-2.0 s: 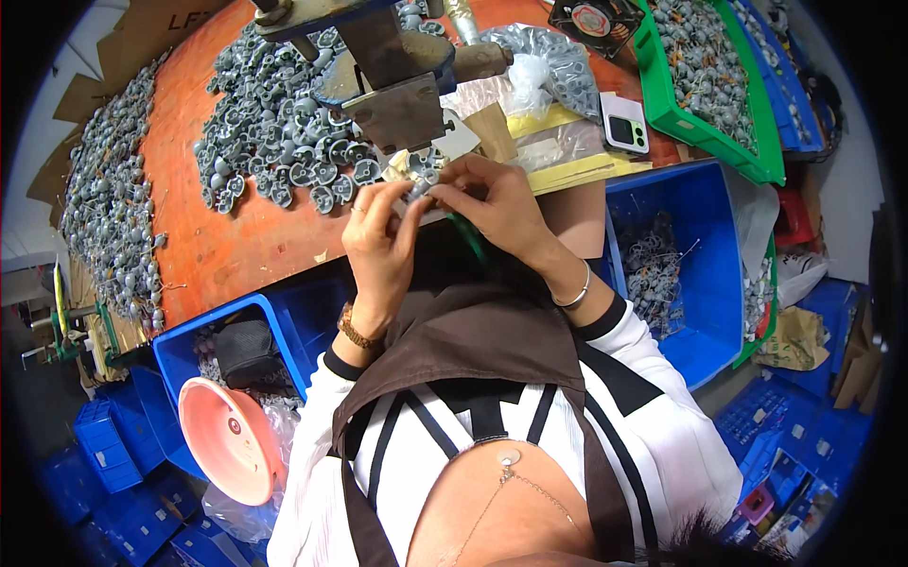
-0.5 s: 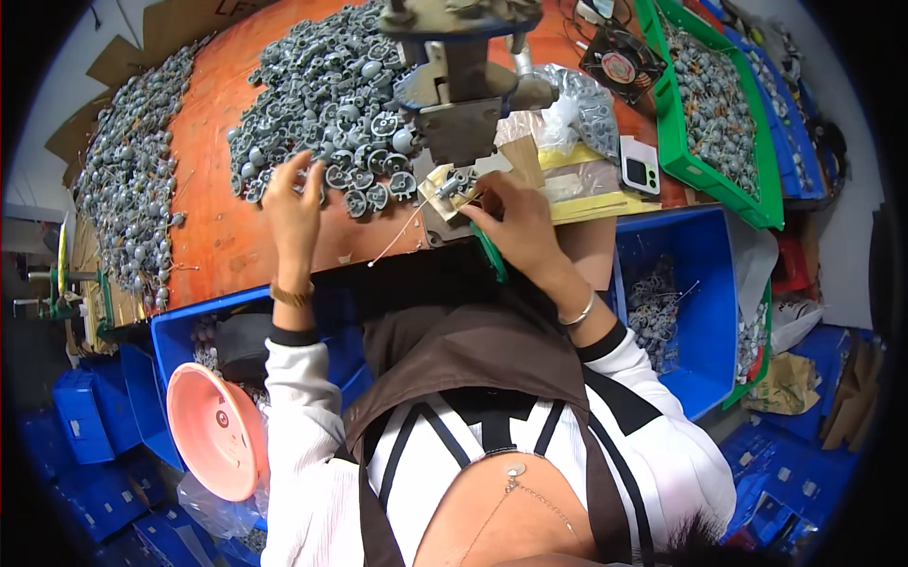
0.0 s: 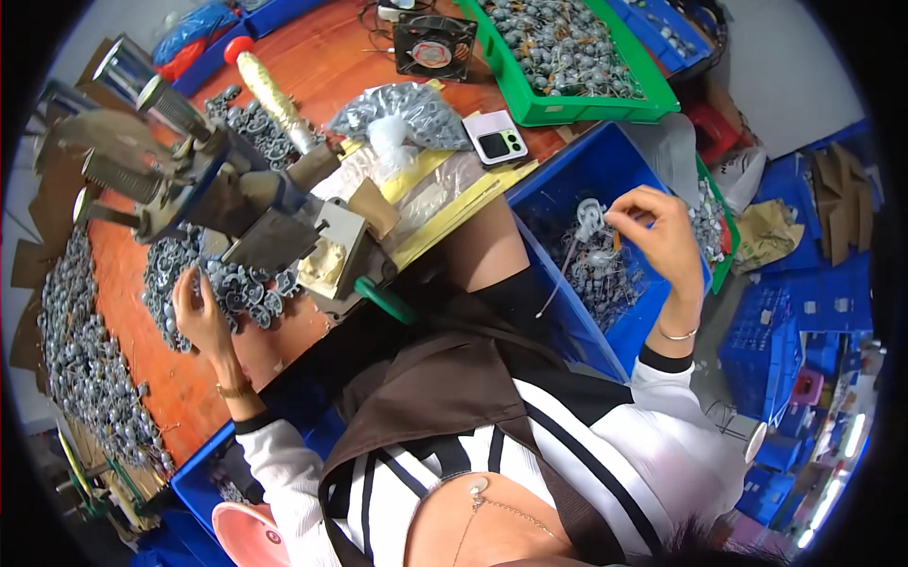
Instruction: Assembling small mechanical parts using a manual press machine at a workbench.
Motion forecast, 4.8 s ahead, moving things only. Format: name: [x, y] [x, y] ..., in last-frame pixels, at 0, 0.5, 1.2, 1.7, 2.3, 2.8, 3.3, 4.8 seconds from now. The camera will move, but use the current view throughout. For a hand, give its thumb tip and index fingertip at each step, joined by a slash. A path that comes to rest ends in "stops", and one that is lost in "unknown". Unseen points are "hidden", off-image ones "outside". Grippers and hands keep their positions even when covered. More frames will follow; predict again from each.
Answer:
grey ball part with cord: hidden hidden [614, 35] hidden hidden [576, 151] [377, 271] [328, 259]
grey plastic half shell: [196, 276] [318, 254] [325, 259] [325, 259] [325, 259] [325, 259] hidden hidden
grey plastic half shell: hidden hidden hidden [167, 240] [233, 290] [306, 295] [353, 268] [324, 260]
left hand: [207, 275]/[197, 267] [329, 268]/[324, 259] [197, 250]/[188, 241] [178, 238]/[173, 240] [231, 301]/[221, 282] [302, 299]/[295, 277] [346, 282]/[336, 258] [322, 275]/[311, 266]
right hand: [610, 206]/[616, 207] [587, 76]/[586, 72] outside outside outside [612, 56]/[595, 63] [404, 280]/[418, 283] [347, 250]/[356, 243]

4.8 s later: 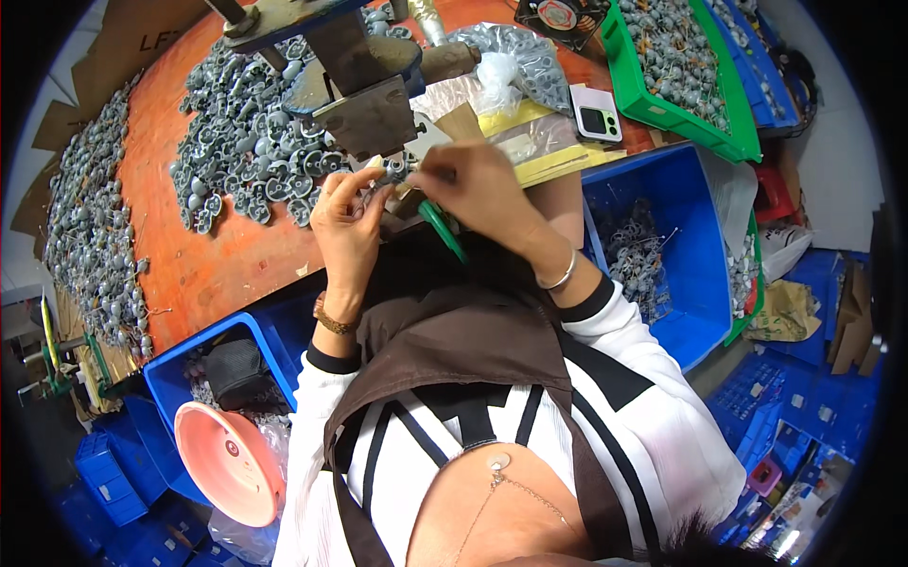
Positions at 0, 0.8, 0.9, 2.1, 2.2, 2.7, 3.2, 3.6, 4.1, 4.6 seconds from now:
press lever with red knob: [427, 20] [603, 97] [588, 1] outside stops
grey ball part with cord: hidden hidden hidden hidden hidden hidden [713, 71] [615, 171] [533, 214] [468, 200]
grey plastic half shell: hidden hidden hidden [260, 151] [248, 148] [358, 166] [398, 163] [402, 169] stops
left hand: [384, 186]/[375, 173] [389, 197]/[378, 170] [390, 200]/[374, 168] [267, 153]/[257, 150] [255, 147]/[245, 147] [363, 187]/[362, 163] [407, 175]/[397, 162] [329, 160]/[327, 143] [254, 124]/[253, 128] [395, 224]/[398, 204]
right hand: [423, 167]/[434, 163] [494, 160]/[522, 128] [501, 105]/[530, 83] [697, 63]/[702, 65] [690, 65]/[698, 68] [725, 20]/[722, 22] [768, 45]/[747, 12] [665, 163]/[665, 176] [544, 202]/[548, 203] [507, 167]/[508, 138]

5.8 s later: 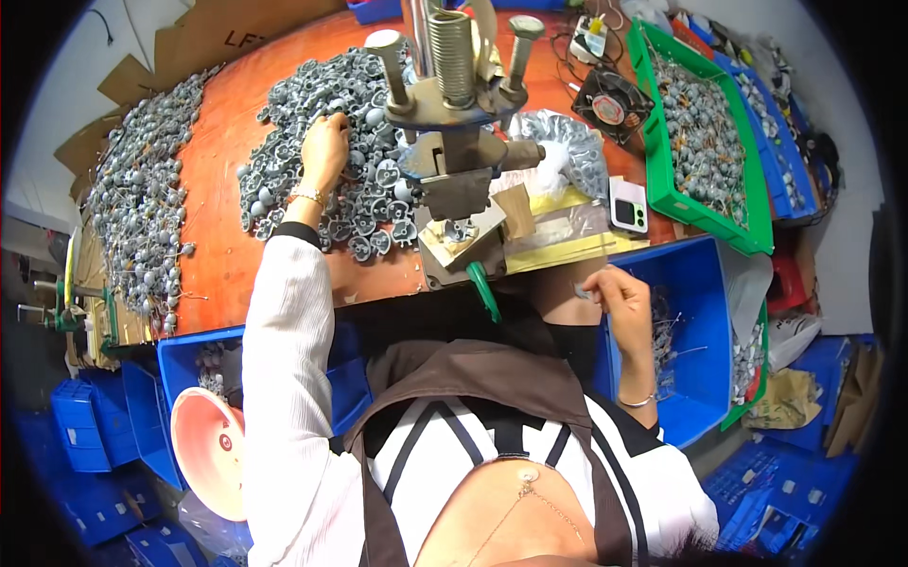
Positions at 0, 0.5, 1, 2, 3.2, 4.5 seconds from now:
press lever with red knob: [523, 100] [523, 100] [523, 100] [523, 100] [570, 283] [511, 114]
grey ball part with cord: [589, 291] [463, 263] [440, 259] [453, 263] [451, 232] hidden
grey plastic half shell: [338, 119] [395, 216] [418, 241] [448, 265] [449, 232] hidden
left hand: [348, 127]/[348, 117] [380, 216]/[391, 195] [403, 229]/[417, 207] [462, 270]/[457, 249] [446, 246]/[443, 230] [333, 166]/[329, 151]
right hand: [601, 272]/[589, 292] [479, 271]/[476, 289] [455, 269]/[461, 298] [464, 253]/[465, 246] [515, 324]/[553, 280] [695, 143]/[693, 139]

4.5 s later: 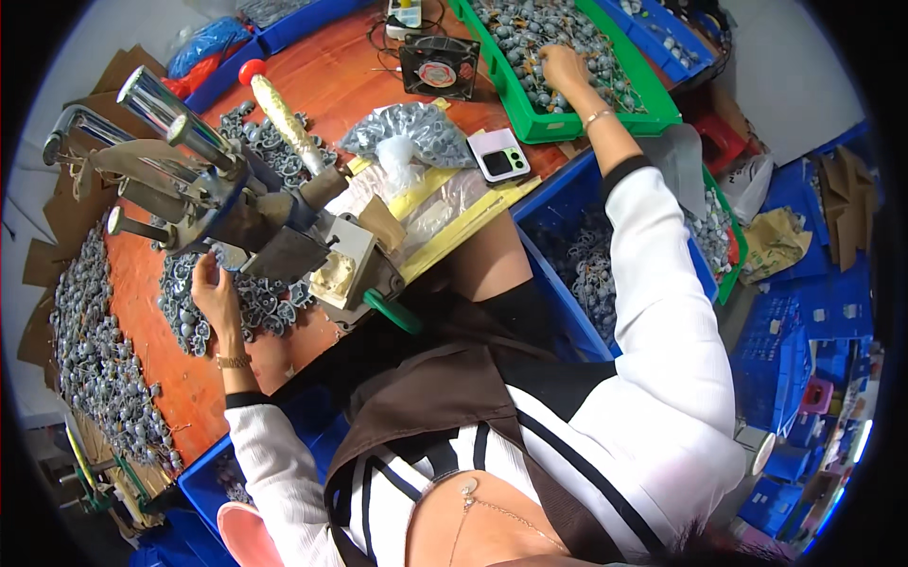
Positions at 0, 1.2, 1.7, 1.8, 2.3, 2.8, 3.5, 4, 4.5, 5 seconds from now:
press lever with red knob: [284, 116] [284, 116] [284, 116] [284, 116] [284, 116] [284, 116] [284, 116] [284, 116] [468, 266] [301, 164]
grey ball part with cord: hidden [593, 96] [465, 275] [433, 271] [369, 303] [372, 305] [354, 307] [336, 280] stops
grey plastic half shell: [217, 258] [335, 271] [335, 271] [335, 271] hidden hidden hidden hidden hidden hidden
grey plastic half shell: hidden [223, 248] [221, 263] [265, 280] [333, 288] [368, 305] [352, 307] [333, 281] [337, 273] hidden
left hand: [225, 265]/[216, 253] [232, 243]/[223, 239] [228, 265]/[223, 257] [263, 290]/[259, 272] [326, 300]/[322, 281] [359, 314]/[361, 293] [360, 319]/[343, 296] [335, 288]/[325, 275] [338, 288]/[328, 277] [241, 286]/[230, 275]
right hand: [548, 58]/[545, 55] [599, 47]/[576, 34] [476, 262]/[457, 261] [458, 281]/[435, 276] [392, 324]/[424, 339] [383, 326]/[404, 328] [357, 293]/[357, 288] [363, 248]/[371, 245] [363, 311]/[367, 289] [367, 282]/[369, 264]

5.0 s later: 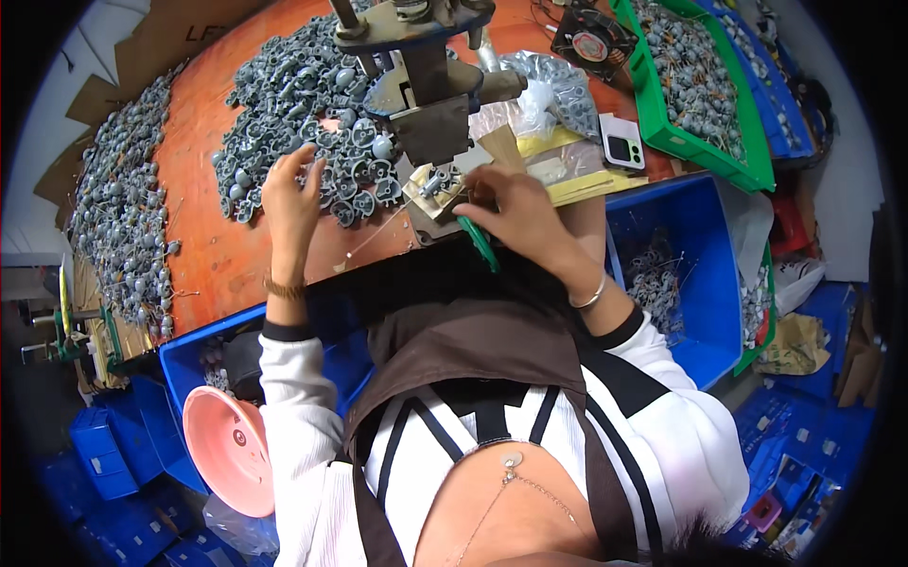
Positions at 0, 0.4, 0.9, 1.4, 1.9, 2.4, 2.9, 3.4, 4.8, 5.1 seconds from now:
grey ball part with cord: [437, 183] [635, 224] hidden hidden hidden hidden hidden hidden hidden hidden
grey ball part with cord: hidden hidden hidden [710, 97] [710, 155] [619, 216] [488, 235] [457, 209] [438, 186] [436, 182]
grey plastic half shell: hidden hidden [310, 133] [377, 190] [445, 177] [442, 181] [442, 181] [442, 181] hidden hidden
grey plastic half shell: hidden hidden hidden hidden hidden [345, 111] [334, 153] [393, 187] [435, 183] [433, 182]
left hand: [324, 161]/[315, 147] [324, 144]/[318, 135] [312, 150]/[307, 138] [381, 189]/[384, 175] [437, 190]/[445, 177] [351, 112]/[351, 102] [345, 151]/[343, 143] [386, 197]/[385, 177] [435, 200]/[425, 186] [435, 195]/[429, 181]
right hand: [469, 203]/[477, 187] [658, 246]/[662, 244] [677, 92]/[683, 86] [733, 72]/[731, 83] [762, 102]/[741, 69] [680, 182]/[648, 138] [520, 250]/[509, 253] [486, 220]/[498, 228] [457, 198]/[465, 196] [501, 57]/[492, 58]

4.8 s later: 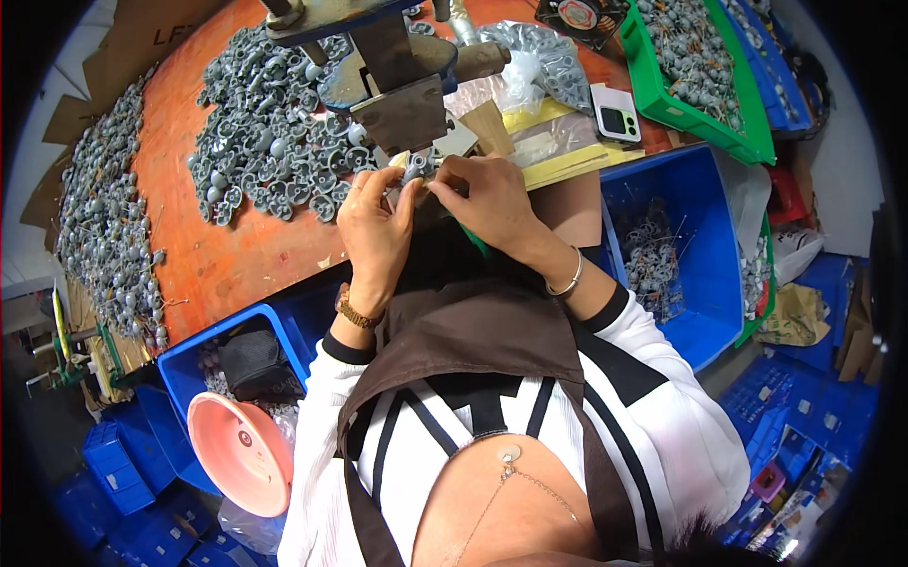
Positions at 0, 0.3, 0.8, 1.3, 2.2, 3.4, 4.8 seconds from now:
press lever with red knob: [461, 23] [461, 23] [561, 225] outside stops
grey ball part with cord: hidden hidden hidden hidden hidden [700, 176] [439, 202]
grey plastic half shell: hidden hidden hidden hidden hidden [274, 111] [388, 182]
left hand: [417, 185]/[405, 171] [417, 180]/[409, 165] [417, 181]/[408, 164] [310, 140]/[304, 127] [407, 189]/[408, 173] [281, 120]/[277, 106] [387, 197]/[375, 170]
right hand: [440, 181]/[449, 179] [478, 27]/[469, 29] [504, 244]/[541, 206] [462, 196]/[468, 185] [657, 46]/[669, 48] [720, 107]/[699, 105] [485, 221]/[494, 221]

